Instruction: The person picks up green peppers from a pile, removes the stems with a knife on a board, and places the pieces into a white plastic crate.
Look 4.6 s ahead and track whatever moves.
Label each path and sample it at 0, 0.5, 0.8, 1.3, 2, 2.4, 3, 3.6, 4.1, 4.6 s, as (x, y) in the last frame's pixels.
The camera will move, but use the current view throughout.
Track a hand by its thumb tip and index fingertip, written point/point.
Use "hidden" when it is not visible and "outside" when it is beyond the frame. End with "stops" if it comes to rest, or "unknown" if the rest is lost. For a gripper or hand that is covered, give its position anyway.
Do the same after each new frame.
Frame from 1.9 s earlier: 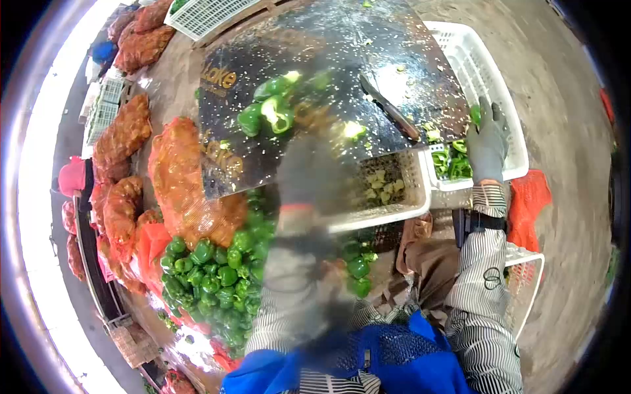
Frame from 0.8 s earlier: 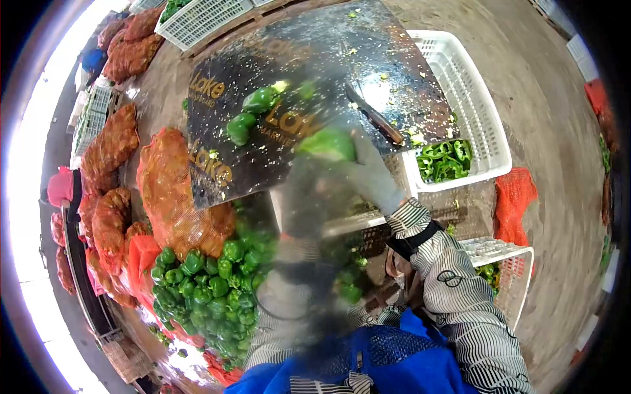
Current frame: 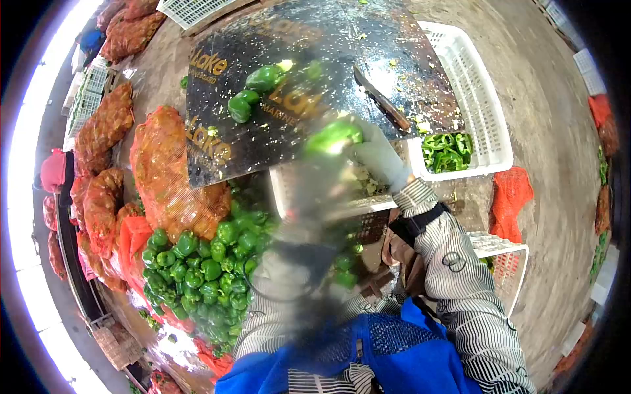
green pepper half: (334, 138) (337, 139) (360, 130) (465, 105) hidden hidden hidden hidden hidden hidden
green pepper half: (243, 105) (243, 105) (243, 105) (245, 101) (359, 159) (310, 146) (311, 161) (312, 144) (318, 165) (311, 153)
left hand: (348, 164)/(343, 138) (349, 154)/(346, 145) (362, 188)/(357, 169) (264, 110)/(242, 96) (367, 162)/(365, 131) (288, 149)/(306, 134) (302, 147)/(307, 135) (325, 145)/(309, 112) (319, 152)/(322, 134) (318, 144)/(303, 120)
right hand: (347, 152)/(332, 123) (355, 149)/(337, 122) (370, 126)/(359, 102) (461, 113)/(472, 90) (379, 141)/(367, 122) (347, 142)/(334, 129) (340, 166)/(322, 140) (329, 171)/(324, 154) (329, 180)/(327, 176) (340, 170)/(328, 139)

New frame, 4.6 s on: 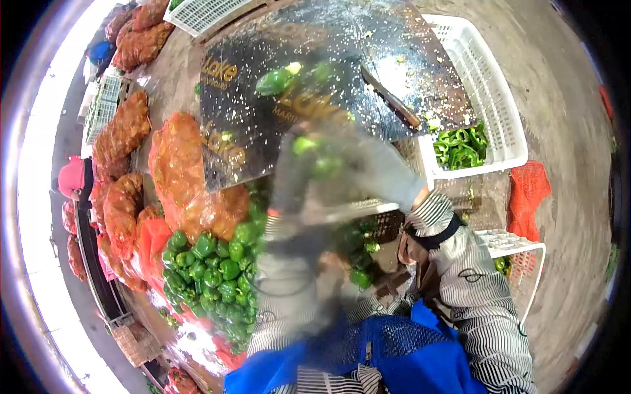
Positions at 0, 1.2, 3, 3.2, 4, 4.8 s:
knife with brown handle: (391, 98) (391, 98) (391, 98) (391, 98) (383, 89) (334, 151)
green pepper half: (275, 82) (327, 134) (449, 96) hidden hidden hidden
green bell pepper with pale core: hidden hidden hidden hidden (259, 256) (294, 131)
left hand: (324, 146)/(309, 123) (352, 132)/(343, 107) (322, 141)/(306, 118) (218, 199)/(211, 184) (269, 256)/(251, 245) (306, 139)/(282, 119)
right hand: (346, 171)/(333, 141) (364, 146)/(359, 119) (442, 117)/(445, 96) (466, 124)/(470, 108) (397, 105)/(399, 90) (328, 160)/(338, 153)

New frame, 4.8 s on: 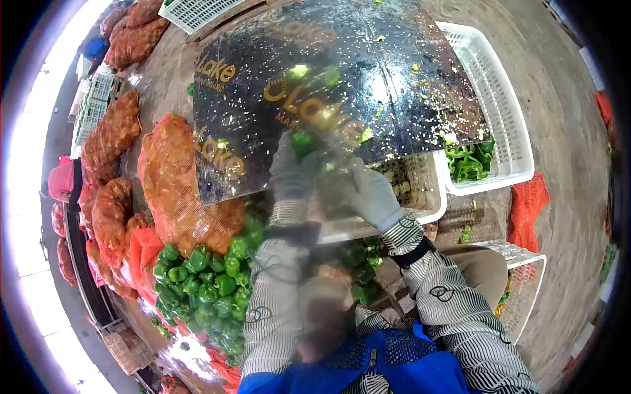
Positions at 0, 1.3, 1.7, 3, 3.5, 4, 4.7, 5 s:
knife with brown handle: (345, 165) (383, 91) (405, 113) stops
green bell pepper with pale core: (304, 143) (290, 155) (340, 197) (373, 172) (376, 188) (355, 189) (506, 119) hidden
green pepper half: hidden (317, 124) (317, 124) (317, 124) (317, 124) (317, 124) (318, 116) (338, 153)
left hand: (317, 152)/(289, 129) (263, 141)/(282, 123) (337, 176)/(340, 150) (369, 155)/(377, 133) (368, 155)/(368, 138) (342, 157)/(338, 140) (335, 136)/(323, 114) (364, 152)/(339, 135)
right hand: (343, 178)/(353, 170) (386, 129)/(380, 105) (355, 221)/(340, 190) (388, 195)/(379, 168) (395, 172)/(393, 160) (372, 198)/(368, 186) (492, 132)/(501, 116) (432, 144)/(433, 120)

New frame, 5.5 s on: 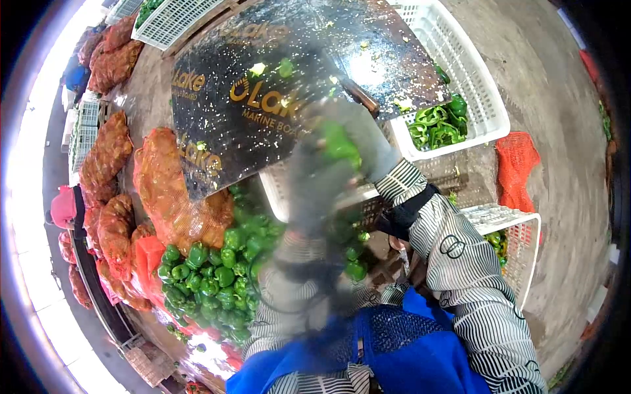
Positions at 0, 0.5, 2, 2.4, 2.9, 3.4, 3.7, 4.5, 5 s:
green pepper half: (339, 143) (315, 157) hidden hidden hidden hidden hidden hidden hidden
green bell pepper: hidden hidden hidden hidden (274, 224) hidden hidden hidden (266, 116)
green bell pepper: hidden hidden hidden hidden (313, 233) hidden hidden hidden (256, 95)
green bell pepper: hidden hidden hidden hidden hidden hidden hidden (349, 269) (325, 256)
left hand: (348, 160)/(334, 136) (335, 181)/(321, 155) (346, 240)/(339, 236) (333, 266)/(329, 264) (291, 223)/(261, 209) (265, 140)/(250, 115) (251, 231)/(255, 225) (300, 251)/(299, 241) (259, 226)/(258, 198)
right hand: (317, 115)/(308, 116) (292, 145)/(296, 138) (364, 259)/(364, 256) (362, 253)/(363, 250) (332, 239)/(328, 210) (295, 123)/(289, 94) (347, 253)/(348, 252) (342, 268)/(350, 255) (318, 261)/(310, 244)

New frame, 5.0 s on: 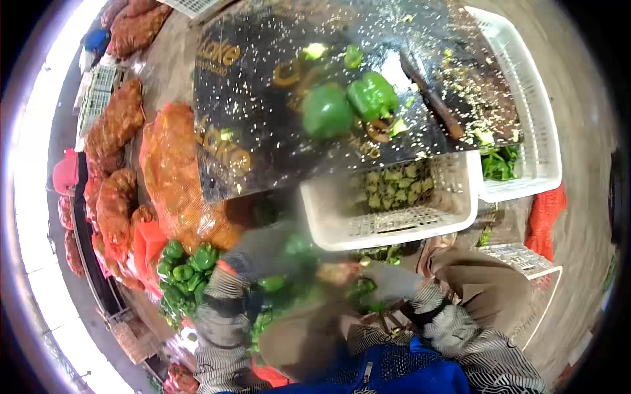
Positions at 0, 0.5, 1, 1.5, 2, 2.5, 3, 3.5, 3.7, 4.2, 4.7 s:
green bell pepper: (272, 283) (288, 123) hidden hidden hidden (289, 107) stops
green bell pepper: (365, 292) (386, 239) (407, 169) (421, 95) stops
green bell pepper: hidden hidden hidden hidden hidden (265, 243) (283, 129) hidden hidden hidden hidden
dark green bell pepper: hidden hidden hidden hidden hidden (310, 255) (380, 137) (388, 129) stops
left hand: (300, 259)/(300, 222) (284, 127)/(267, 100) (314, 261)/(311, 247) (310, 263)/(308, 252) (314, 265)/(312, 250) (256, 242)/(258, 221) (273, 152)/(253, 128) (228, 154)/(218, 139) (251, 236)/(242, 225) (294, 272)/(283, 262) (300, 278)/(292, 268)
right hand: (361, 302)/(351, 278) (413, 101)/(419, 78) (397, 251)/(401, 241) (389, 245)/(392, 231) (369, 266)/(368, 249) (310, 270)/(296, 207) (376, 148)/(398, 97) (369, 157)/(375, 117) (328, 244)/(326, 226) (307, 268)/(311, 249) (316, 278)/(318, 262)

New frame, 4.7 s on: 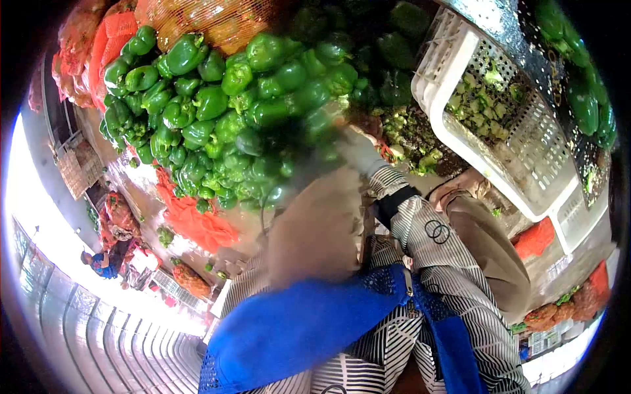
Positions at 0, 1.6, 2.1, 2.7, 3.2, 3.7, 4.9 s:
knife with brown handle: hidden hidden (589, 214) hidden hidden (601, 221) hidden
green bell pepper: hidden (558, 78) (566, 95) (597, 134) (581, 113) hidden hidden

